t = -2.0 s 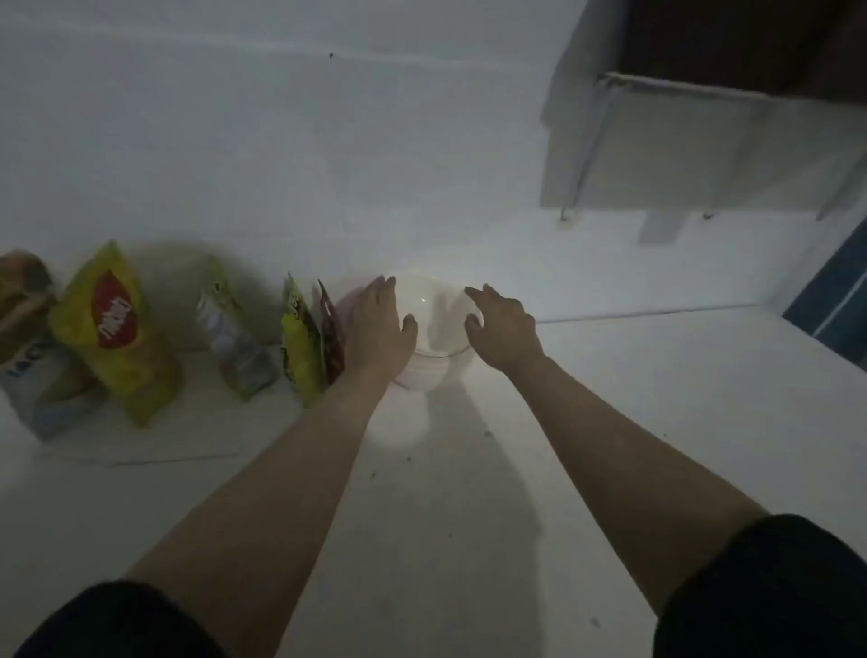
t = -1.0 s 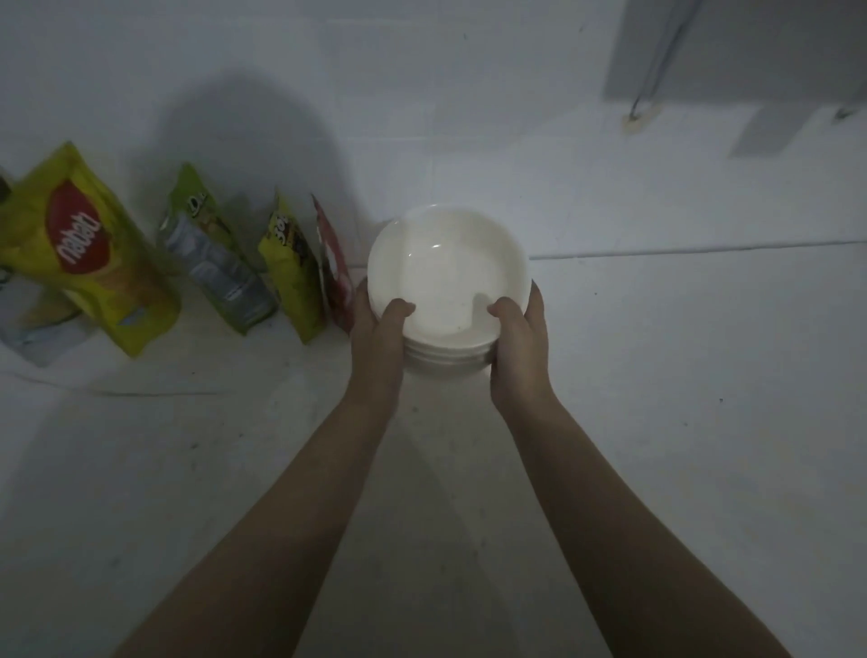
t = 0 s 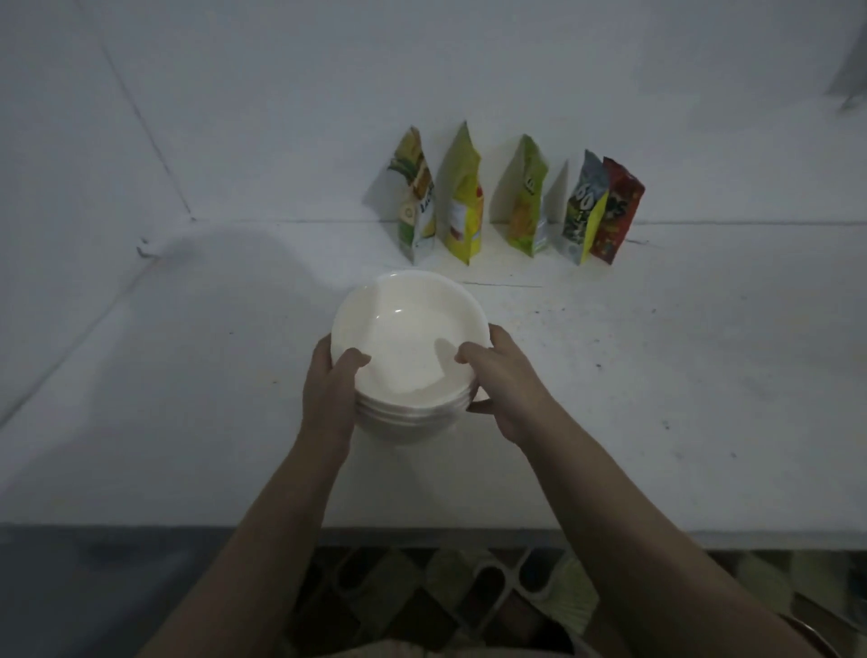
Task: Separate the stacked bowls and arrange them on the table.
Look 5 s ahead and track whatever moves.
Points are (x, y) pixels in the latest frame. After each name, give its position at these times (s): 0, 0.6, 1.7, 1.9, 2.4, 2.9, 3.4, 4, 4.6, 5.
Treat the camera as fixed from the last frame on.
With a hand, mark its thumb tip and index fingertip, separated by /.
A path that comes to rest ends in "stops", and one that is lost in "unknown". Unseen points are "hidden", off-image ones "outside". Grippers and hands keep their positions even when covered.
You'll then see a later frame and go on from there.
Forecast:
small shallow white bowl: (410, 339) (356, 349) (501, 269) (555, 285) (734, 300) (770, 309) stops
small shallow white bowl: hidden hidden hidden hidden (644, 312) (669, 322) (652, 322) (635, 282) (629, 300) (628, 301)
small shallow white bowl: hidden hidden hidden hidden hidden hidden hidden (563, 323) (567, 340) (569, 342)
left hand: (366, 358)/(358, 333) (291, 363)/(285, 344) (450, 277)/(434, 256) (528, 287)/(500, 281) (631, 311)/(594, 302) (660, 321)/(623, 312) (644, 307)/(606, 307) (541, 320)/(521, 321) (550, 336)/(514, 329) (532, 348)/(508, 335)
right hand: (462, 355)/(465, 327) (406, 351)/(392, 305) (539, 307)/(568, 246) (606, 299)/(629, 239) (797, 328)/(792, 308) (831, 331)/(832, 336) (708, 333)/(694, 316) (689, 300)/(677, 282) (674, 309)/(679, 312) (635, 314)/(629, 318)

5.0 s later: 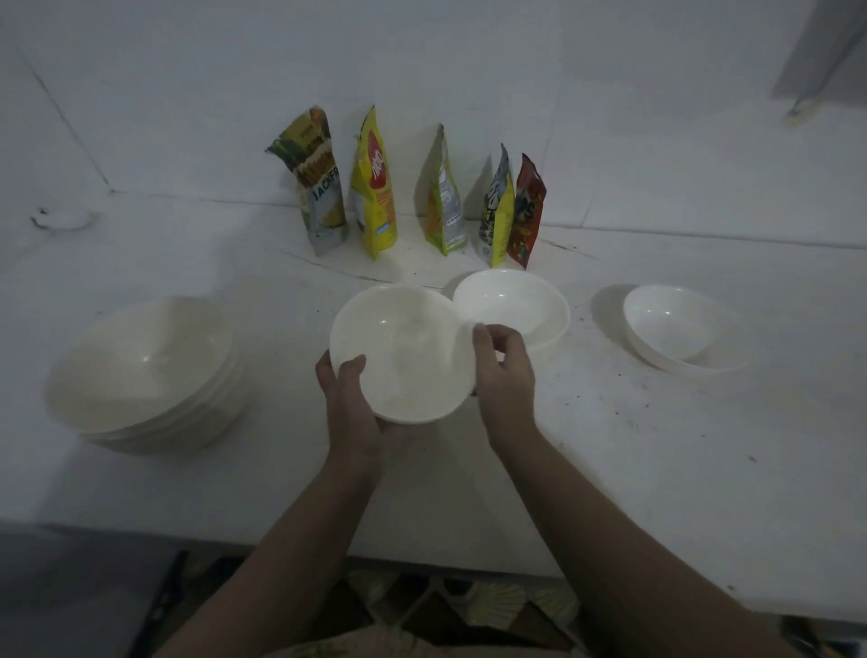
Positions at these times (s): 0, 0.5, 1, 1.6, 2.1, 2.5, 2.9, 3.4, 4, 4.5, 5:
small shallow white bowl: (404, 353) (275, 222) (302, 261) (313, 286) stops
small shallow white bowl: hidden (206, 224) (175, 256) (186, 276) stops
large deep white bowl: (140, 369) (140, 369) (140, 369) (140, 369) (162, 370) (205, 353) (241, 375) (268, 386) (329, 335) (268, 298) (359, 337)
large deep white bowl: hidden hidden hidden hidden hidden (198, 411) (251, 389) (267, 396) (303, 331) (233, 315) (316, 351)
large deep white bowl: hidden hidden hidden hidden hidden (162, 414) (197, 396) (207, 390) (188, 364) (171, 373) (167, 375)
left hand: (358, 356)/(344, 340) (132, 202)/(147, 195) (90, 239)/(108, 250) (136, 284)/(131, 272) (126, 348)/(128, 332) (125, 310)/(164, 297) (231, 296)/(260, 281) (260, 315)/(284, 293) (172, 314)/(218, 286) (137, 343)/(175, 315) (264, 322)/(295, 286)
right hand: (479, 328)/(479, 331) (338, 213)/(330, 165) (317, 290)/(349, 267) (319, 315)/(355, 306) (255, 335)/(252, 332) (282, 351)/(288, 337) (302, 333)/(278, 342) (280, 313)/(255, 331) (305, 311)/(308, 345) (219, 294)/(215, 313) (314, 320)/(283, 326)

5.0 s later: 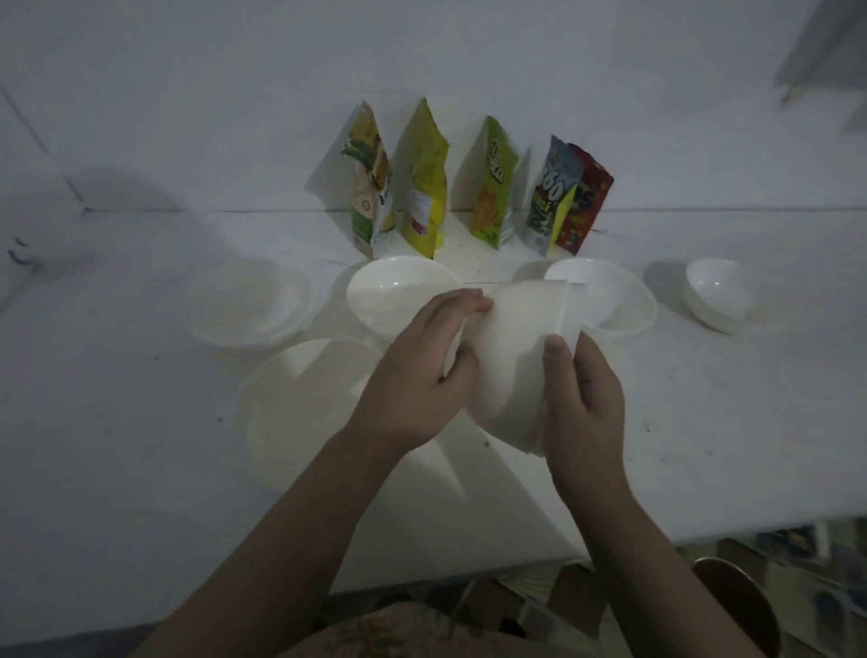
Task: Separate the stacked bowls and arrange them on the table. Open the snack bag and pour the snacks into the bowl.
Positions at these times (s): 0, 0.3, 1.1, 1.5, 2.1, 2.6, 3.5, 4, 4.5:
large deep white bowl: (562, 346) (693, 369) (731, 365) (800, 350) (262, 395) stops
large deep white bowl: (515, 366) (615, 371) (653, 363) (559, 366) (562, 353) stops
jackfruit chips bag: (370, 179) (370, 179) (370, 179) (370, 179) (370, 179) (370, 179) (359, 173) (308, 110) (86, 250)
left hand: (465, 345)/(488, 302) (641, 350)/(614, 297) (640, 355)/(603, 309) (496, 371)/(487, 364) (506, 363)/(484, 335) (370, 224)/(383, 210) (346, 175)/(375, 183) (250, 103)/(263, 133) (9, 262)/(12, 262)
right hand: (551, 337)/(525, 347) (674, 329)/(628, 330) (761, 311)/(739, 334) (732, 362)/(763, 386) (715, 348)/(704, 358) (478, 225)/(465, 227) (372, 164)/(376, 158) (339, 89)/(310, 86) (154, 173)/(99, 212)

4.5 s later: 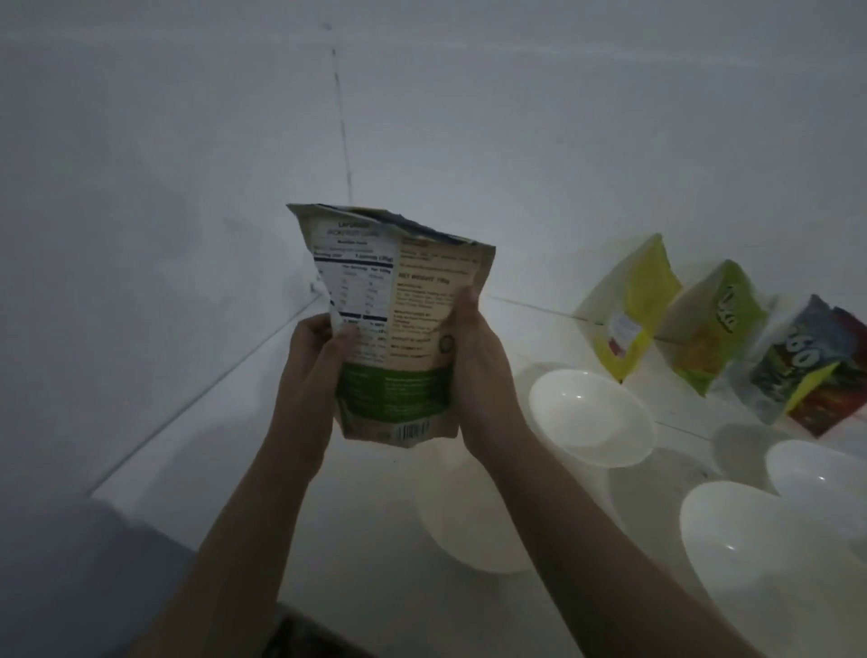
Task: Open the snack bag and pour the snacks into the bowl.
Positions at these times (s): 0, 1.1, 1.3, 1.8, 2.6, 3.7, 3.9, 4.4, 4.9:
jackfruit chips bag: (397, 326) (286, 371) (276, 363) (261, 348) (260, 352) (286, 322) (286, 312) (329, 310) (394, 270)
left hand: (355, 321)/(353, 319) (237, 314)/(242, 341) (260, 301)/(271, 333) (244, 296)/(250, 323) (279, 315)/(261, 342) (242, 299)/(213, 327) (242, 293)/(231, 329) (340, 332)/(357, 343) (370, 291)/(386, 294)
right hand: (464, 291)/(412, 302) (301, 289)/(304, 292) (283, 287)/(289, 287) (285, 284)/(285, 293) (266, 307)/(288, 342) (357, 308)/(358, 328) (347, 300)/(347, 322) (378, 290)/(366, 309) (398, 260)/(415, 293)

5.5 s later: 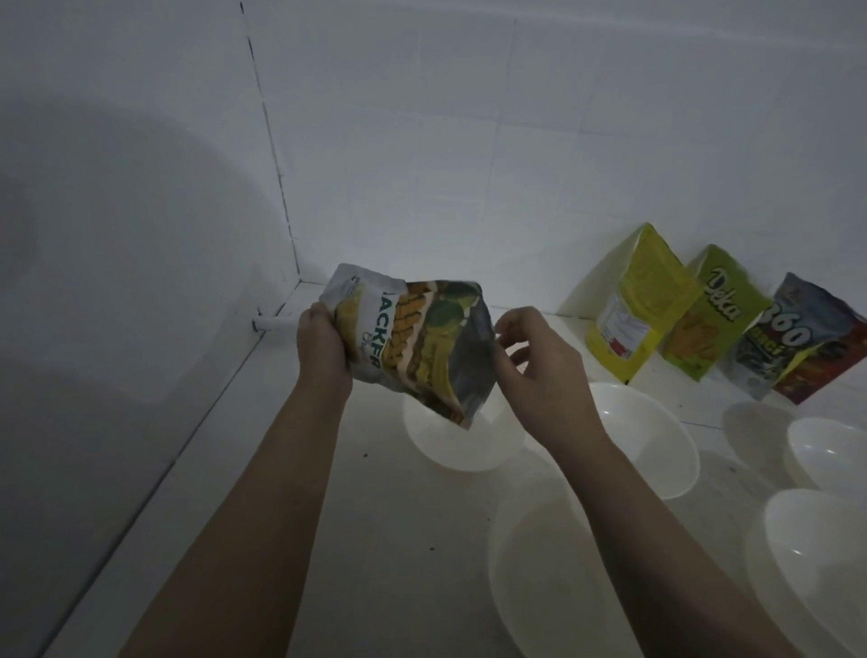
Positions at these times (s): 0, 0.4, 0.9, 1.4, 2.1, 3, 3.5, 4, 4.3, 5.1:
jackfruit chips bag: (409, 339) (412, 337) (411, 339) (415, 330) (398, 330) (386, 321) (365, 294) (429, 319) (533, 338) (597, 367)
left hand: (322, 306)/(343, 303) (319, 293)/(336, 299) (324, 289)/(340, 299) (332, 286)/(335, 296) (310, 289)/(316, 299) (299, 285)/(305, 293) (271, 266)/(277, 275) (331, 282)/(334, 295) (427, 307)/(435, 317) (503, 318)/(519, 336)
right hand: (490, 339)/(494, 336) (513, 339)/(496, 338) (510, 333)/(497, 335) (513, 339)/(496, 339) (491, 334)/(476, 333) (484, 311)/(470, 310) (468, 266)/(450, 264) (541, 299)/(521, 292) (655, 316)/(633, 309) (688, 370)/(680, 375)

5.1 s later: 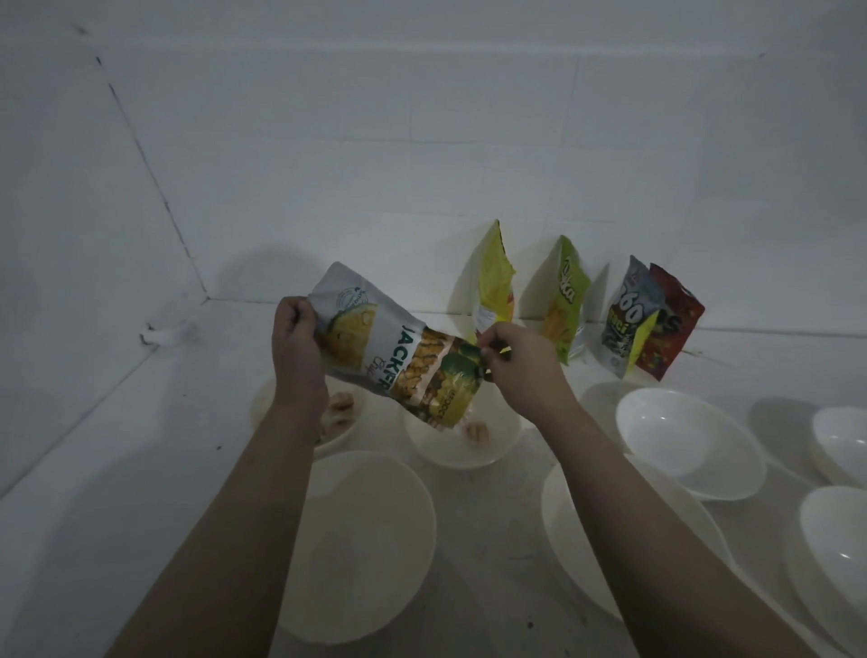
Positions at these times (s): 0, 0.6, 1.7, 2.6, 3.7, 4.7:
jackfruit chips bag: (397, 347) (392, 335) (402, 339) (454, 344) (445, 317) hidden
left hand: (308, 308)/(314, 322) (303, 293)/(304, 308) (346, 281)/(351, 290) (416, 292)/(424, 281) (413, 336)/(416, 317) outside
right hand: (489, 346)/(479, 351) (490, 344)/(476, 347) (446, 319)/(437, 330) (522, 304)/(502, 289) (506, 282)/(500, 283) unknown

